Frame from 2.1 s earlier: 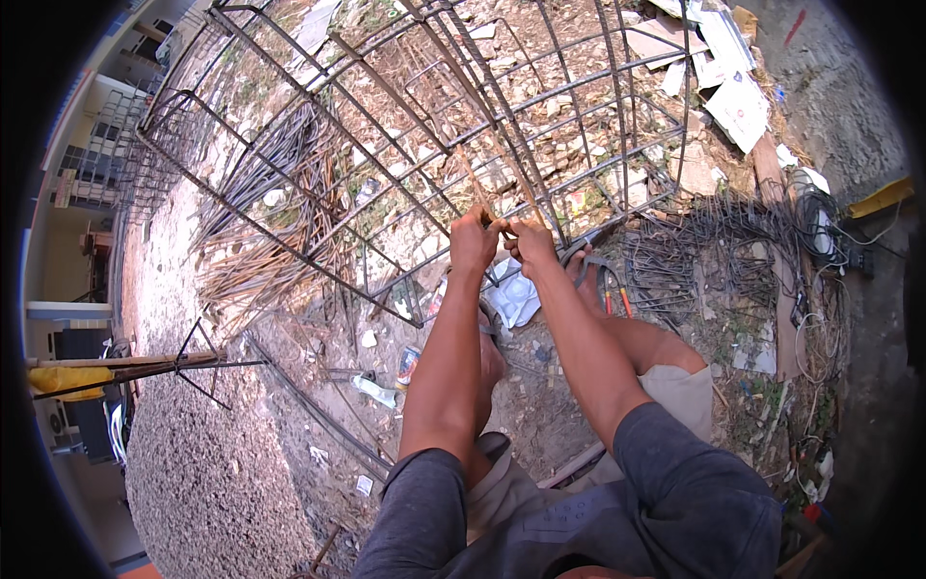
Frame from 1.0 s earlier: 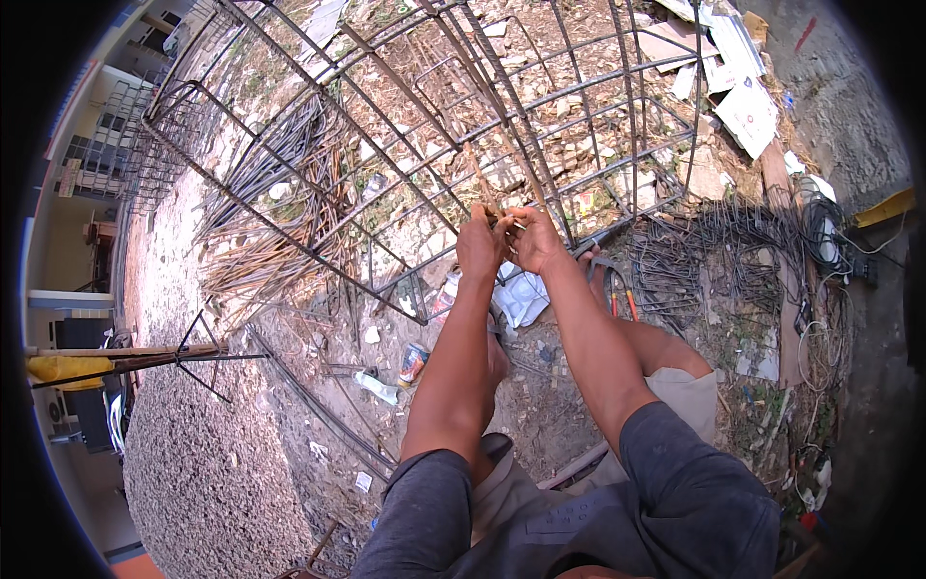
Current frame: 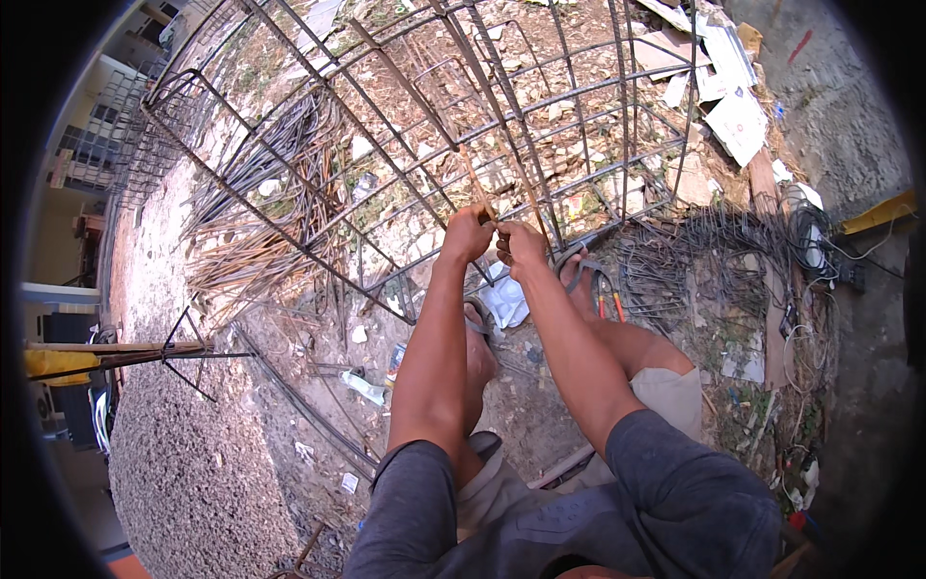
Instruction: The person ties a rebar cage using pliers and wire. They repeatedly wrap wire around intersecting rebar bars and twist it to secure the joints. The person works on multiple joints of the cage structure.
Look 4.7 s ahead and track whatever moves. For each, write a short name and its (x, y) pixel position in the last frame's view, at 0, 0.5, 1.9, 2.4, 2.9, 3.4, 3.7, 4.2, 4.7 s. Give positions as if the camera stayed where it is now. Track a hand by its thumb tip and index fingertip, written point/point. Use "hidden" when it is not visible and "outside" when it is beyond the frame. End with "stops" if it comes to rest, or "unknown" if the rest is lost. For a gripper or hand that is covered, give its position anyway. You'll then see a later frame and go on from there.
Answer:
orange-handled pliers: (608, 300) (608, 300) (608, 300) (607, 297) (606, 295) (685, 220) (549, 294) (488, 313) (545, 258)
thin tie wire: (496, 227) (494, 228) (523, 240) (499, 227) (497, 217) (495, 215) (498, 213) stops
left hand: (494, 224)/(489, 218) (493, 225)/(490, 218) (497, 227)/(488, 222) (501, 225)/(496, 217) (501, 221)/(497, 216) (497, 211)/(486, 224) (503, 210)/(490, 220) stops
right hand: (501, 223)/(498, 226) (498, 224)/(493, 227) (562, 244)/(559, 257) (604, 294)/(616, 285) (605, 290)/(616, 286) (701, 200)/(702, 180) (559, 274)/(530, 281) (485, 302)/(463, 312) (538, 273)/(541, 255)

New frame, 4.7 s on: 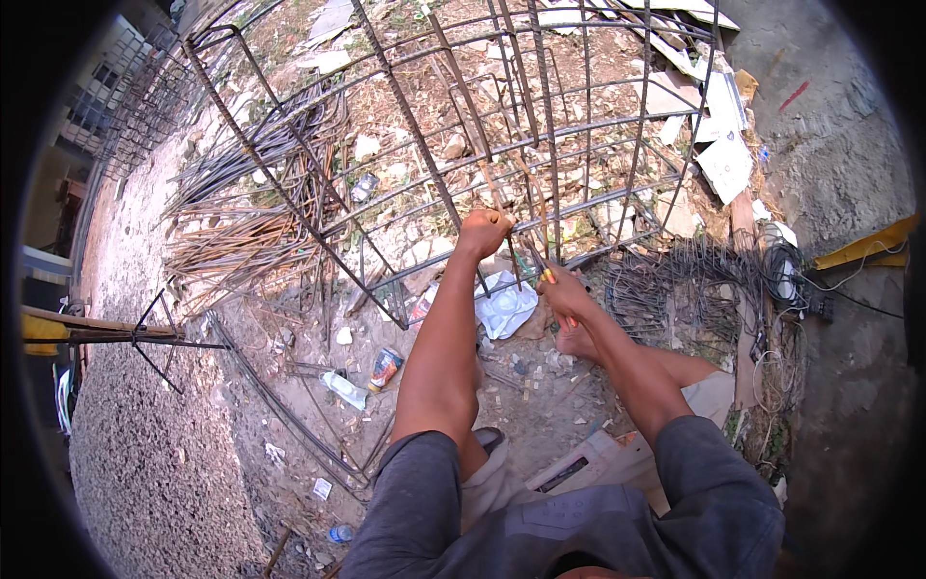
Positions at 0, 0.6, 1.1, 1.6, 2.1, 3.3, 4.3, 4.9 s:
orange-handled pliers: (546, 274) (550, 268) (555, 274) (563, 235) (560, 263) (548, 274) (537, 288) (527, 301)
thin tie wire: (511, 224) (513, 225) (510, 228) (514, 228) (510, 231) (522, 241) (515, 254) (525, 272)
left hand: (511, 220)/(501, 233) (512, 220)/(499, 235) (512, 218)/(502, 230) (515, 220)/(506, 228) (512, 217)/(503, 227) (530, 233)/(536, 242) (538, 246)/(537, 256) (527, 260)/(520, 262)
right hand: (538, 287)/(540, 271) (551, 279)/(542, 251) (548, 301)/(562, 292) (590, 240)/(588, 232) (571, 278)/(576, 272) (548, 295)/(549, 304) (542, 315)/(535, 319) (544, 288)/(525, 305)

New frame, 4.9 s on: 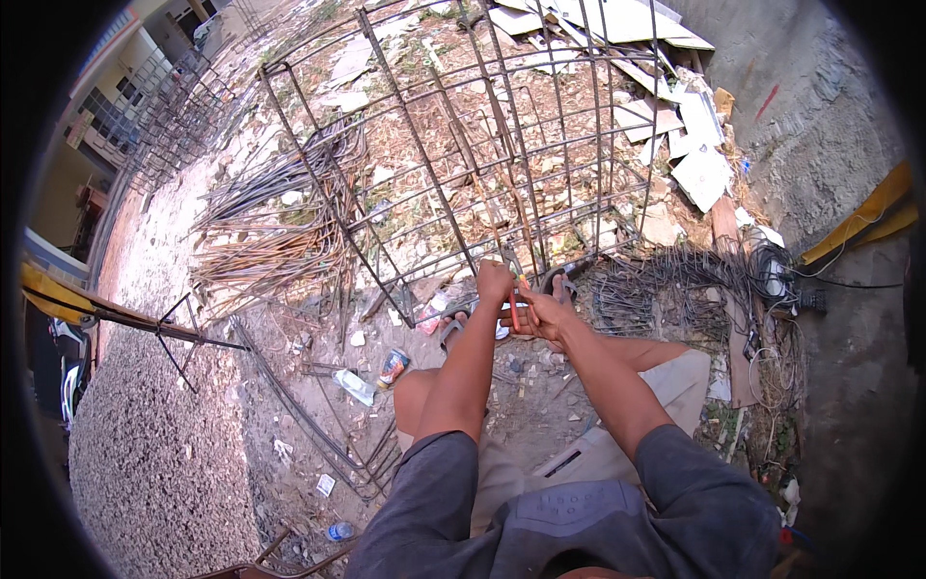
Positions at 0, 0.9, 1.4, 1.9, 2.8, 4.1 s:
orange-handled pliers: (511, 303) (555, 344) stops
thin tie wire: (506, 275) (531, 353) (520, 269) (509, 346) (497, 303) (490, 300)
left hand: (507, 264)/(502, 267) (527, 325)/(534, 333) (555, 231)/(542, 198) (510, 331)/(506, 325) (488, 295)/(482, 288) (488, 302)/(494, 294)
right hand: (521, 283)/(506, 301) (530, 363)/(523, 360) (516, 276)/(501, 264) (516, 356)/(513, 345) (507, 316)/(504, 314) (492, 295)/(496, 302)

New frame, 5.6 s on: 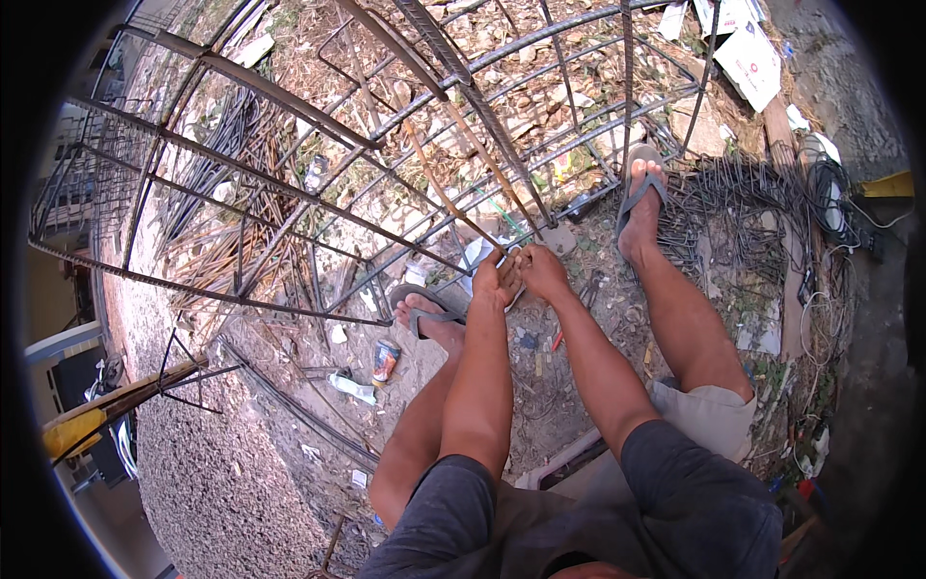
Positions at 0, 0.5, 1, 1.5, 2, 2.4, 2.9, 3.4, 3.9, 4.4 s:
right hand: (522, 259)/(524, 259) (519, 252)/(530, 250) (506, 246)/(504, 244) (502, 233)/(499, 241) (507, 242)/(505, 249) (509, 250)/(514, 251) (510, 270)/(511, 277) (519, 240)/(525, 246) (504, 268)/(506, 275) (561, 298)/(578, 302)

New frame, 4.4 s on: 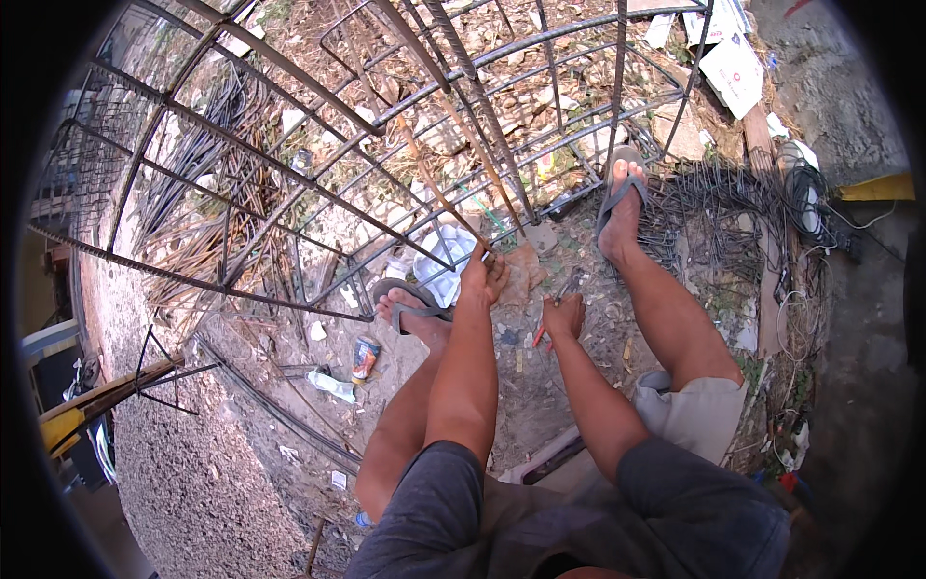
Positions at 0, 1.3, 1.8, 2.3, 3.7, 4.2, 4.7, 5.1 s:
orange-handled pliers: (557, 308) (537, 276) (538, 272) (535, 276) (527, 295) (521, 300) (534, 292) (527, 301)
left hand: (480, 239)/(488, 246) (500, 263)/(490, 247) (501, 262)/(489, 245) (501, 261)/(489, 245) (519, 260)/(524, 264) (505, 242)/(512, 259) (513, 246)/(501, 257) (512, 255)/(511, 261)
right hand: (541, 296)/(559, 300) (545, 282)/(545, 269) (554, 276)/(542, 257) (537, 280)/(544, 275) (533, 308)/(542, 301) (515, 317)/(520, 326) (527, 313)/(542, 312) (519, 321)/(528, 322)

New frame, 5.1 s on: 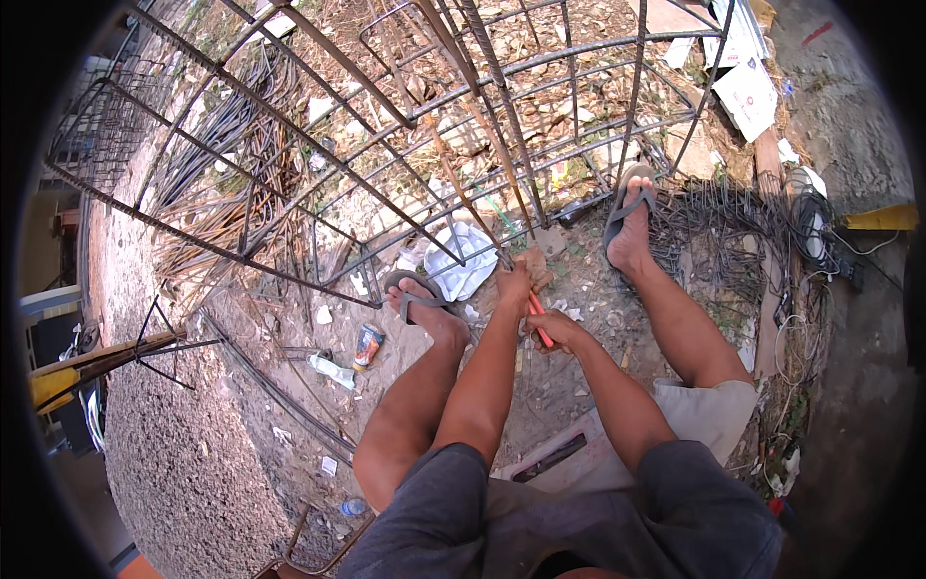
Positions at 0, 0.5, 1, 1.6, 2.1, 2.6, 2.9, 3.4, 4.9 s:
orange-handled pliers: (531, 301) (534, 313) (542, 312) (536, 336) (517, 332) (512, 348) stops
thin tie wire: (508, 262) (518, 271) (530, 288) (544, 312) (537, 308) (536, 287) (542, 277) (531, 243) (532, 239)
left hand: (520, 257)/(518, 263) (526, 263)/(533, 273) (543, 285)/(541, 290) (542, 301)/(540, 308) (526, 327)/(509, 325) (524, 266)/(511, 253) (526, 239)/(515, 223) (531, 230)/(523, 214) (531, 226)/(528, 224)
right hand: (522, 320)/(531, 322) (530, 314)/(525, 334) (560, 312)/(558, 320) (543, 317)/(545, 318) (538, 313)/(544, 311) (544, 296)/(548, 296) (550, 279)/(550, 273) (533, 247)/(529, 243) (537, 240)/(533, 239)

